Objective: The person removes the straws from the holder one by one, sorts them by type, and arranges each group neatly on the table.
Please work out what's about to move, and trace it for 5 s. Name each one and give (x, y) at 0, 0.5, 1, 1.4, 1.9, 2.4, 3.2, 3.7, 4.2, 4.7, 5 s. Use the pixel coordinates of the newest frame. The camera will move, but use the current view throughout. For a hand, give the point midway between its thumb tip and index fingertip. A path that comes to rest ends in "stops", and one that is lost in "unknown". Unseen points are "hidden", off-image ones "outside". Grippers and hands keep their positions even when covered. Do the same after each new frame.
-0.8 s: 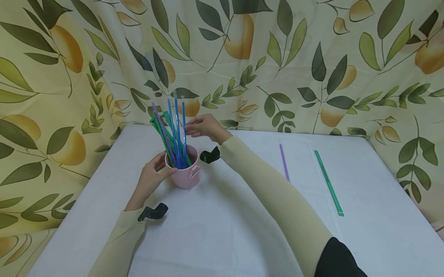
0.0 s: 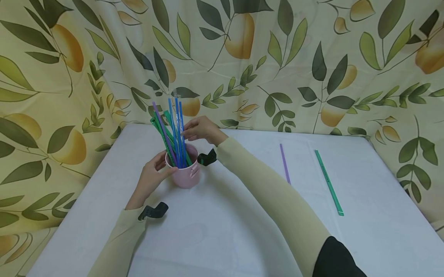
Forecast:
blue straw: (182, 135) (184, 131) (187, 123) (191, 113) (204, 98) (228, 109) (257, 153) (262, 166) (265, 171) stops
right hand: (190, 133) (191, 128) (194, 117) (198, 104) (213, 87) (236, 98) (263, 138) (268, 150) (272, 155) stops

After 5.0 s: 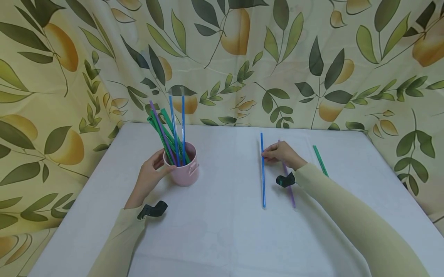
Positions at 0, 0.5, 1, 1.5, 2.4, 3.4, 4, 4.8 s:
blue straw: (263, 171) (263, 173) (265, 173) (265, 172) (266, 173) (261, 152) stops
right hand: (270, 155) (270, 157) (270, 158) (271, 158) (271, 158) (273, 136) (262, 122) (224, 122)

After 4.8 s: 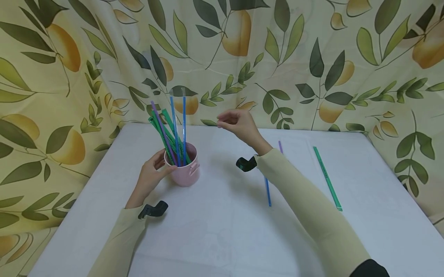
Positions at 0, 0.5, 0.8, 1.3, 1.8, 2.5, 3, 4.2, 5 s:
blue straw: (185, 131) (185, 131) (185, 131) (185, 131) (185, 131) (184, 131) (187, 127) (194, 110) (208, 94)
right hand: (225, 122) (208, 124) (201, 125) (195, 125) (194, 124) (191, 127) (193, 124) (201, 99) (214, 85)

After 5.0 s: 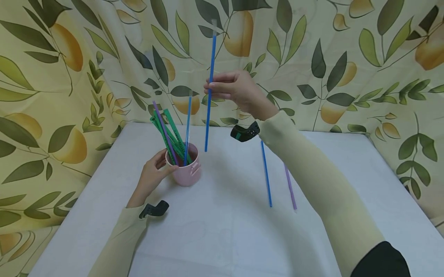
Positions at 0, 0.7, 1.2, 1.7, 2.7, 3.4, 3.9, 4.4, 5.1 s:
blue straw: (210, 95) (235, 122) (246, 134) (251, 144) (266, 155) (267, 159) (265, 161) (264, 163) (264, 166)
right hand: (216, 85) (240, 110) (250, 121) (256, 129) (271, 137) (272, 142) (271, 144) (270, 147) (269, 150)

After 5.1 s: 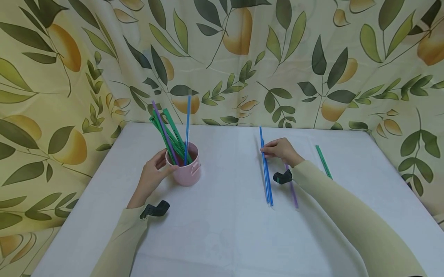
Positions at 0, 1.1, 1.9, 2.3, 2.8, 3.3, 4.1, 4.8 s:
blue straw: (264, 165) (262, 167) (264, 168) (264, 170) (267, 175) stops
right hand: (269, 149) (268, 153) (269, 154) (270, 154) (273, 154) (271, 151) (261, 142) (252, 135)

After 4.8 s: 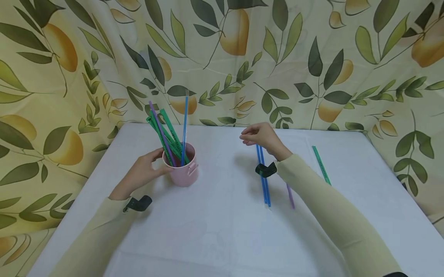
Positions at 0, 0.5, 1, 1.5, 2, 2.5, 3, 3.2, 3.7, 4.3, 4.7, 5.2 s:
blue straw: (185, 131) (185, 131) (185, 131) (185, 131) (185, 131) (185, 131) (185, 131) (184, 131) (185, 131) (186, 127) (188, 122) (190, 117)
right hand: (249, 136) (243, 133) (224, 127) (207, 124) (203, 123) (198, 125) (193, 129) (190, 130) (190, 132) (192, 126) (193, 121) (196, 113)

